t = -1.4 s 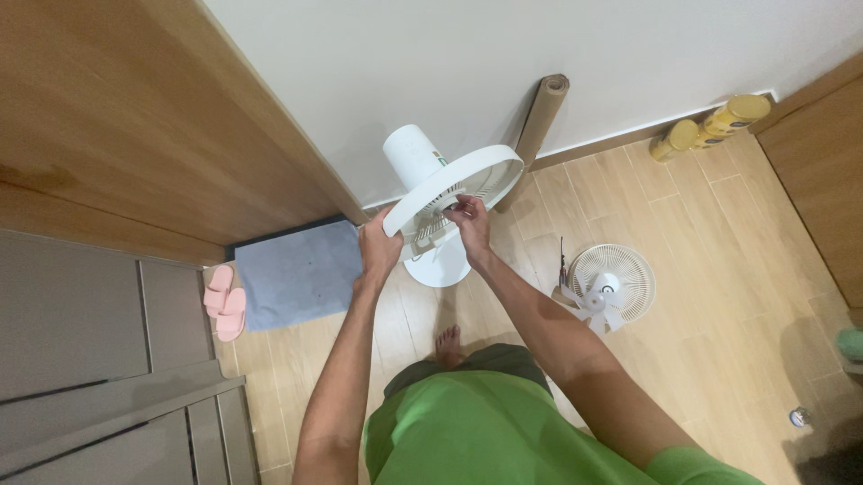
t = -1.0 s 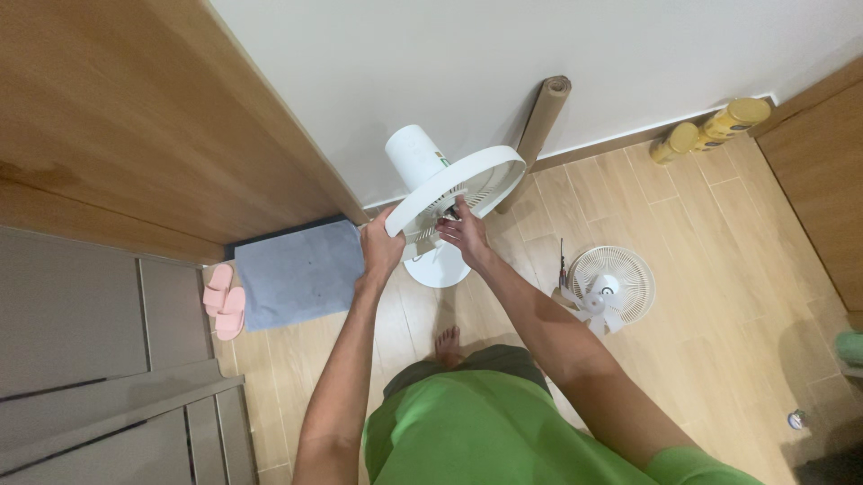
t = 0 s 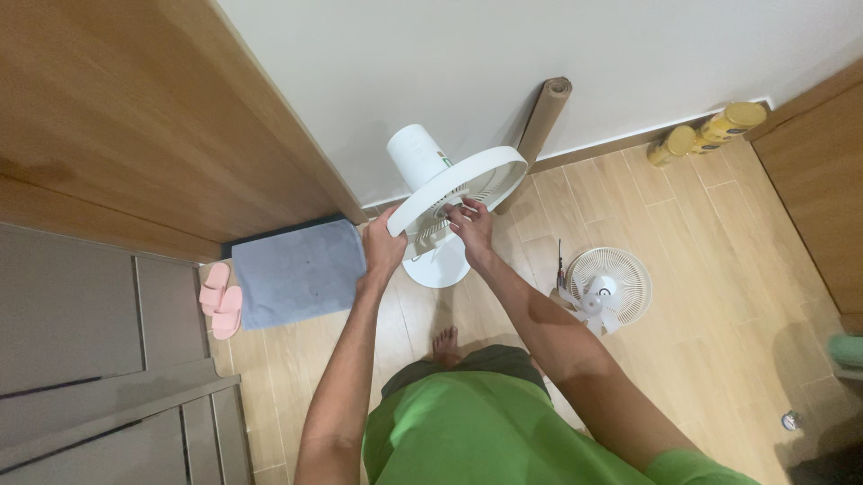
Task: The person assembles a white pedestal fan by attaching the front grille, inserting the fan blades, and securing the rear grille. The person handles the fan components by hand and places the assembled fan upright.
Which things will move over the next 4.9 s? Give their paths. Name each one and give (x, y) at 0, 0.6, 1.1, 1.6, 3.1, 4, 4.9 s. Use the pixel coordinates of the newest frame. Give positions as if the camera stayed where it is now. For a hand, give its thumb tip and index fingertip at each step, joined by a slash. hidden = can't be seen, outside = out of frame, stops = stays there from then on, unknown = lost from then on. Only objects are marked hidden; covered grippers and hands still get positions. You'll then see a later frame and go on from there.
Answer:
white rear fan grille: (456, 201) (456, 201) (456, 202) (455, 202) (477, 229) stops
white plastic locking ring: (453, 209) (455, 209) (454, 212) (453, 212) (481, 249) (655, 352) (596, 323)
left hand: (399, 225)/(402, 203) (401, 228)/(402, 203) (400, 229)/(402, 204) (399, 229)/(402, 204) (446, 289)/(448, 274) (600, 356)/(602, 349) (556, 331)/(555, 326)
right hand: (449, 207)/(465, 200) (443, 215)/(462, 200) (466, 200)/(453, 210) (457, 206)/(459, 207) (496, 240)/(477, 242) (641, 356)/(643, 364) (585, 333)/(584, 338)

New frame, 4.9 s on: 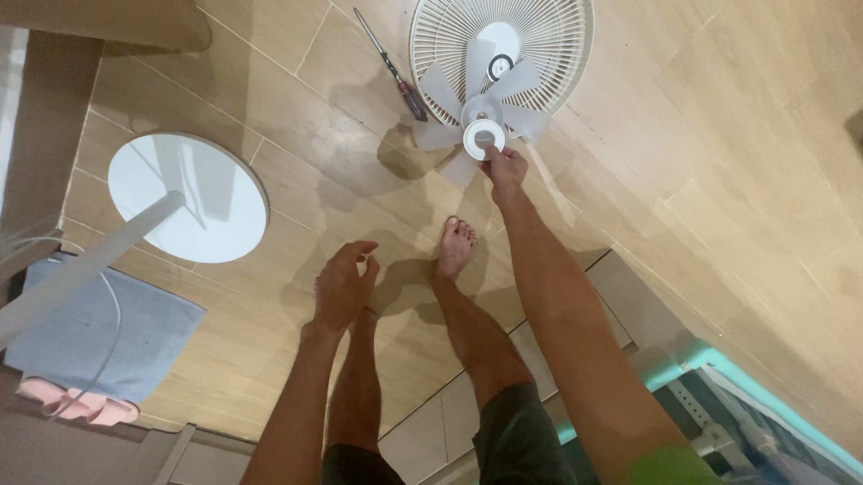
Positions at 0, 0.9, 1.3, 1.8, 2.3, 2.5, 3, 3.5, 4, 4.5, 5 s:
white plastic locking ring: (483, 137) (491, 32) stops
left hand: (373, 259)/(373, 245) (228, 383)/(233, 355) outside outside unknown
right hand: (487, 145)/(492, 148) (406, 279)/(415, 266) (175, 359)/(192, 334) outside outside outside outside outside outside outside outside

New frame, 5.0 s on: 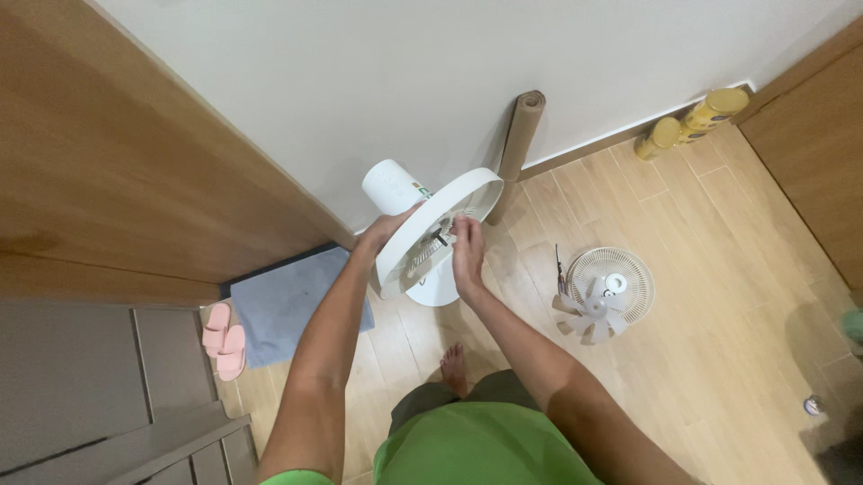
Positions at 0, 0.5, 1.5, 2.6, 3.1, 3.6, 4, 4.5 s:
white rear fan grille: (437, 233) (437, 232) (435, 230) (431, 229) (433, 232) (441, 235) (443, 237) (448, 274)
right hand: (462, 217)/(454, 219) (432, 206)/(427, 224) (431, 203)/(423, 219) (488, 179)/(484, 163) (490, 182)/(476, 161) (437, 229)/(438, 205) (433, 220)/(437, 205) (438, 225)/(442, 210)

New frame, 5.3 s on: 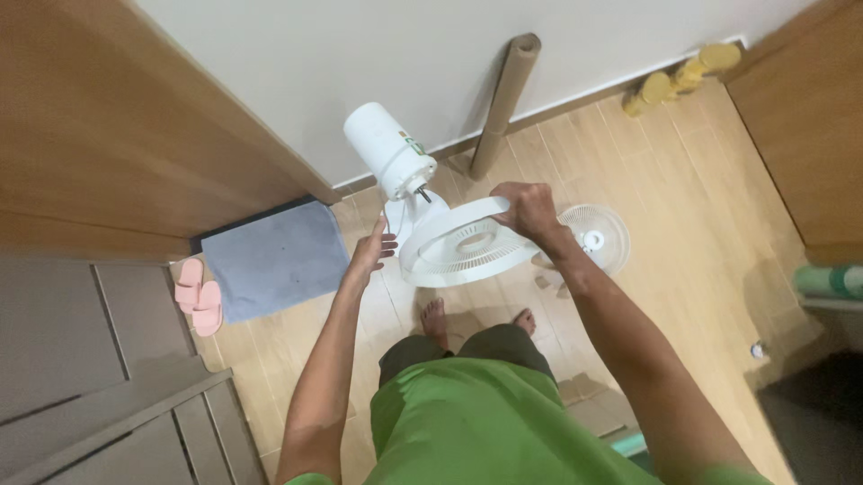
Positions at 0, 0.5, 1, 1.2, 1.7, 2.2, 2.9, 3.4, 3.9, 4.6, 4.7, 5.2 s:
white rear fan grille: (471, 244) (567, 254) (624, 270) (605, 267) (587, 252) stops
left hand: (383, 220)/(394, 238) (475, 247)/(472, 262) (564, 286)/(555, 300) (579, 285)/(570, 299) (564, 276)/(555, 289) (562, 270)/(552, 284) (552, 284)/(546, 295) (486, 264)/(488, 271) (427, 272)/(437, 279) (465, 288)/(467, 298) (480, 291)/(480, 301) (561, 300)/(550, 306)
right hand: (486, 208)/(495, 198) (651, 246)/(656, 256) (647, 298)/(642, 302) (619, 291)/(612, 294) (586, 280)/(585, 279) (579, 289)/(564, 296) (620, 306)/(617, 307) (565, 282)/(563, 275) (502, 276)/(496, 271) (541, 309)/(538, 304) (561, 323)/(556, 318) (659, 334)/(653, 329)

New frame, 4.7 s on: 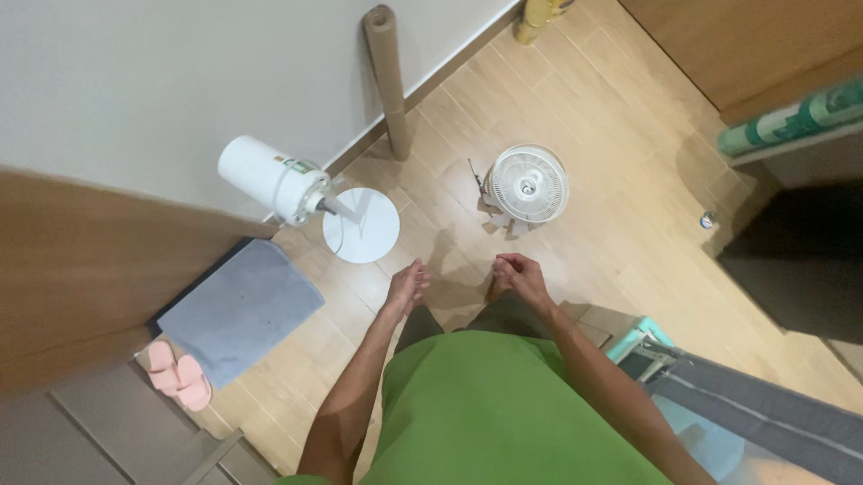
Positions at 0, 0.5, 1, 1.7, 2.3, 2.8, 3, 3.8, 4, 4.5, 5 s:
white rear fan grille: (529, 185) (529, 185) (529, 185) (529, 185) (532, 180) (549, 164) (541, 162) (507, 154) (515, 153) (496, 168) (466, 205)
left hand: (418, 261)/(425, 269) (498, 239)/(493, 248) (548, 234)/(540, 241) (521, 226)/(518, 235) (519, 229)/(514, 240) (525, 216)/(519, 224) (527, 190)/(526, 200) (489, 203)/(487, 183) (491, 212)/(490, 186) (481, 236)/(478, 210) (454, 282)/(450, 254)
right hand: (500, 262)/(497, 258) (599, 236)/(593, 232) (625, 211)/(622, 217) (552, 212)/(550, 223) (553, 218)/(552, 221) (577, 190)/(581, 190) (574, 174)/(583, 163) (573, 158)/(571, 141) (575, 142)/(573, 124) (562, 143)/(555, 121) (536, 215)/(519, 192)

